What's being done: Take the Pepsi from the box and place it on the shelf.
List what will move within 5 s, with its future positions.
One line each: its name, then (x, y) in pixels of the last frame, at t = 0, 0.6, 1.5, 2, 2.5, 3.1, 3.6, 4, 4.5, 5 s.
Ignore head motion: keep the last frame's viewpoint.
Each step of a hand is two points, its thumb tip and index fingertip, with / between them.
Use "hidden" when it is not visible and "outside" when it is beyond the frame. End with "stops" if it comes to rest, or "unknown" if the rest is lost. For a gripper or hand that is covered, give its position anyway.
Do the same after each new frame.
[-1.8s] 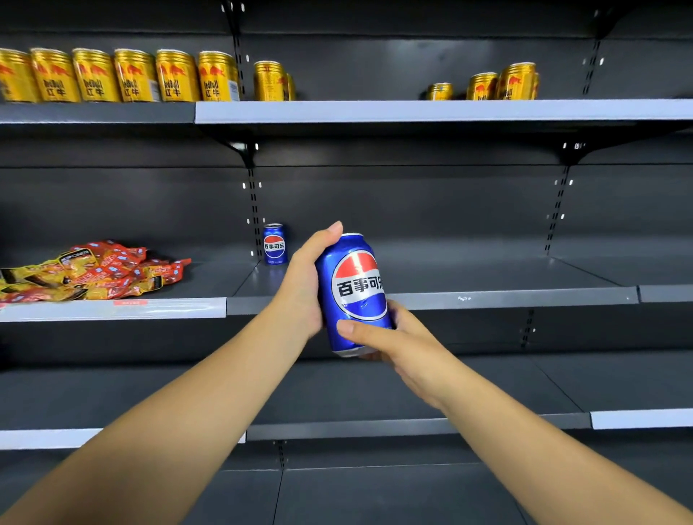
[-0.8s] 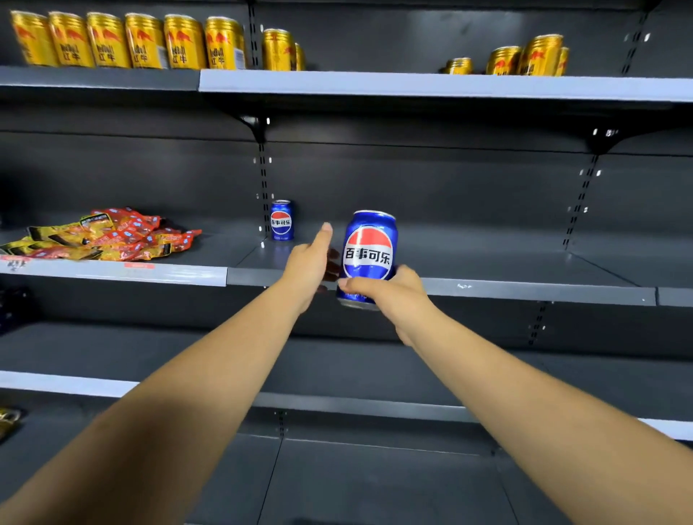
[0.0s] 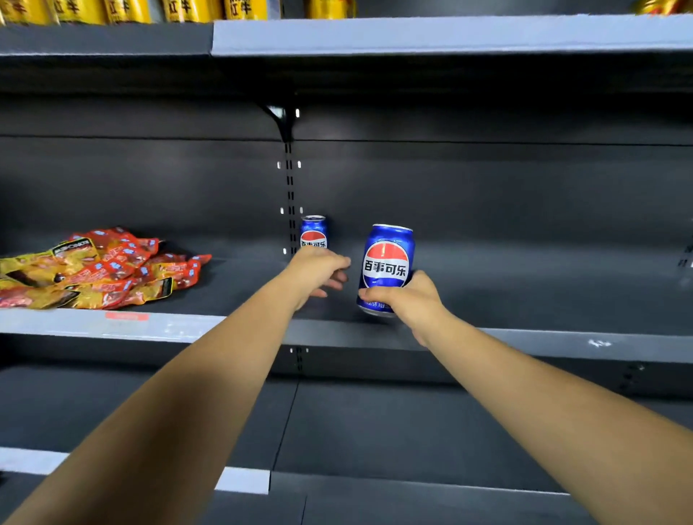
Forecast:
blue Pepsi can: (386, 270) (353, 262) (350, 247) (347, 244) stops
left hand: (348, 258)/(348, 265) (298, 257)/(302, 258) (303, 265)/(305, 251) (303, 264)/(305, 250) (305, 263)/(305, 251) (316, 263)/(314, 255) (345, 306)/(335, 296) (393, 386)/(379, 374) (448, 464)/(425, 441) outside
right hand: (355, 292)/(383, 278) (330, 279)/(356, 268) (337, 268)/(368, 261) (344, 265)/(366, 255) (343, 267)/(361, 265) (344, 266)/(359, 260) (374, 311)/(383, 301) (435, 387)/(430, 362) (523, 491)/(501, 454) outside

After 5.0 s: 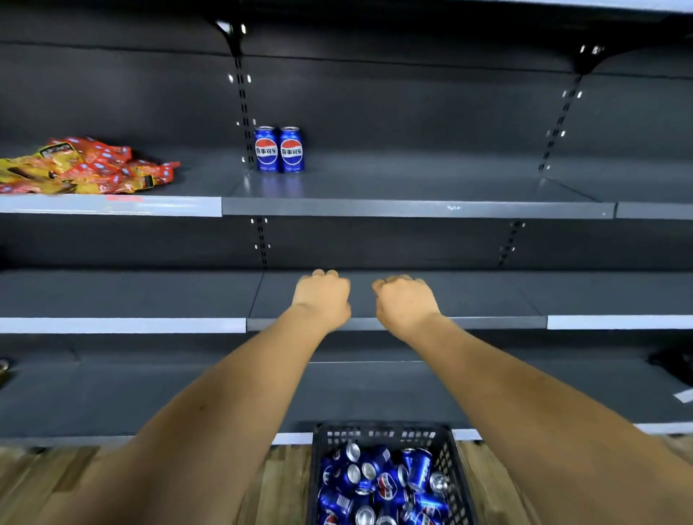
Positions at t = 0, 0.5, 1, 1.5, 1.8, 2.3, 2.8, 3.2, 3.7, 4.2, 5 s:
blue Pepsi can: (387, 518) (387, 518) (387, 518) (387, 518) (387, 518) (387, 518) (382, 516) (381, 518) (391, 516) (402, 479) (421, 349)
left hand: (341, 290)/(338, 282) (383, 327)/(377, 325) (404, 386)/(395, 383) (377, 449)/(372, 450) (371, 463)/(368, 460) (371, 480)/(367, 477) (364, 498)/(358, 499) (353, 509)/(348, 507) (341, 506)/(336, 502) (343, 477)/(339, 471) (391, 307)/(383, 338)
right hand: (386, 291)/(380, 284) (416, 334)/(415, 328) (439, 389)/(444, 397) (413, 457)/(415, 460) (398, 463)/(399, 464) (380, 498)/(388, 508) (371, 516)/(388, 516) (369, 518)/(380, 523) (382, 520)/(393, 515) (395, 484)/(399, 487) (417, 370)/(417, 344)

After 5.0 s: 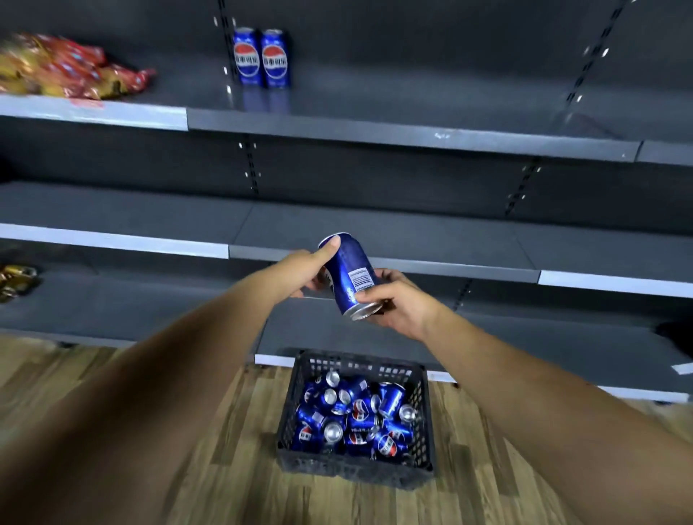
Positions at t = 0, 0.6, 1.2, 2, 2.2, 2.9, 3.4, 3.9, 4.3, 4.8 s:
blue Pepsi can: (351, 276) (350, 208) (336, 198) (279, 159) (272, 137) (307, 100) (309, 92) (288, 60) (266, 47) (267, 70)
left hand: (336, 234)/(332, 267) (366, 168)/(341, 183) (356, 136)/(347, 159) (286, 103)/(299, 129) (282, 77)/(295, 99) (311, 49)/(315, 66) (294, 40)/(306, 72) (273, 68)/(280, 72) (253, 70)/(259, 71) (241, 76)/(242, 76)
right hand: (353, 299)/(362, 275) (351, 254)/(349, 219) (307, 245)/(333, 214) (262, 210)/(277, 183) (256, 189)/(271, 166) (295, 138)/(300, 116) (296, 126)/(303, 103) (275, 90)/(294, 68) (257, 78)/(277, 48) (259, 98)/(278, 72)

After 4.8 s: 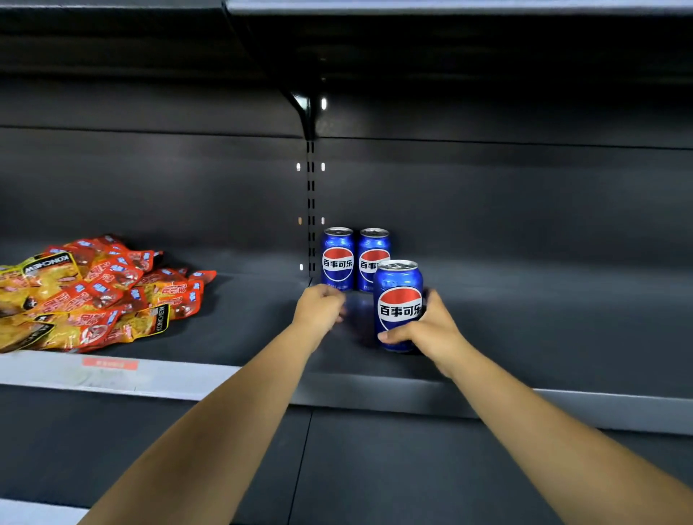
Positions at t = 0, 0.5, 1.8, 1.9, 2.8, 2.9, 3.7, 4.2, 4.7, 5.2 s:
blue Pepsi can: (398, 305) (398, 294) (410, 262) stops
left hand: (339, 294)/(344, 297) (341, 288)/(332, 277) (339, 280)/(325, 284) (340, 279)/(326, 283) (334, 275)/(327, 282) (334, 278)/(329, 280) (398, 309)/(389, 305) (468, 427)/(452, 386) outside/(515, 489) outside
right hand: (378, 338)/(402, 296) (382, 327)/(405, 290) (397, 284)/(422, 281) (396, 283)/(424, 278) (396, 283)/(442, 259) (398, 283)/(440, 260) (450, 316)/(458, 297) (543, 432)/(534, 394) outside/(620, 504) outside

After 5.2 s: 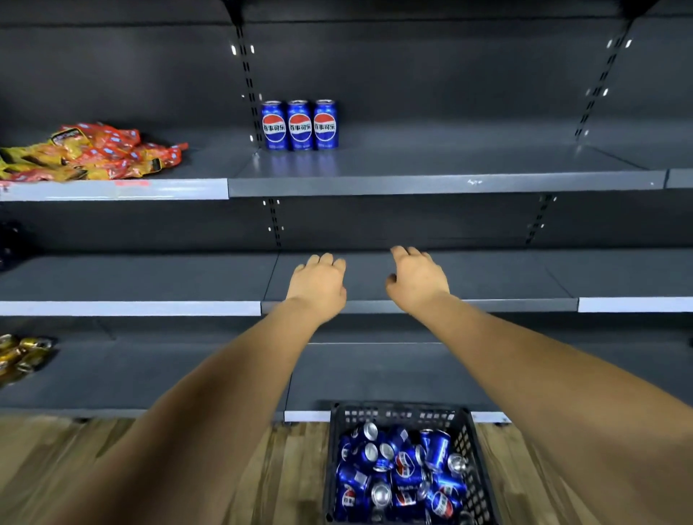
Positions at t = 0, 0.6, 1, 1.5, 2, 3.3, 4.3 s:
blue Pepsi can: (381, 494) (381, 494) (381, 494) (381, 494) (381, 494) (384, 490) (424, 358)
left hand: (338, 278)/(338, 260) (372, 331)/(371, 314) (375, 395)/(370, 387) (368, 455)/(365, 446) (366, 481)/(367, 484) (373, 490)/(377, 493) (374, 349)/(377, 355)
right hand: (393, 273)/(394, 246) (433, 331)/(436, 308) (424, 386)/(423, 360) (395, 453)/(389, 434) (392, 479)/(388, 467) (379, 484)/(385, 494) (401, 379)/(418, 364)

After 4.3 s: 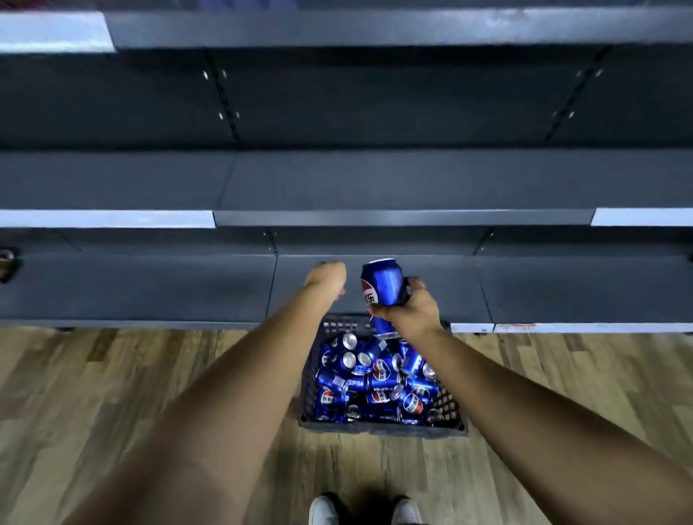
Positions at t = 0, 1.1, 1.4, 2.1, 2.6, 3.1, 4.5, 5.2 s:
blue Pepsi can: (384, 296) (396, 71) (440, 29) outside outside outside (197, 3) outside
left hand: (338, 273)/(343, 279) outside/(370, 49) outside/(396, 13) outside outside outside outside outside
right hand: (368, 308)/(391, 289) (355, 141)/(387, 108) (373, 126)/(383, 109) (405, 133)/(394, 68) (389, 150)/(458, 38) (396, 163)/(428, 49) (240, 153)/(268, 105) (287, 8)/outside

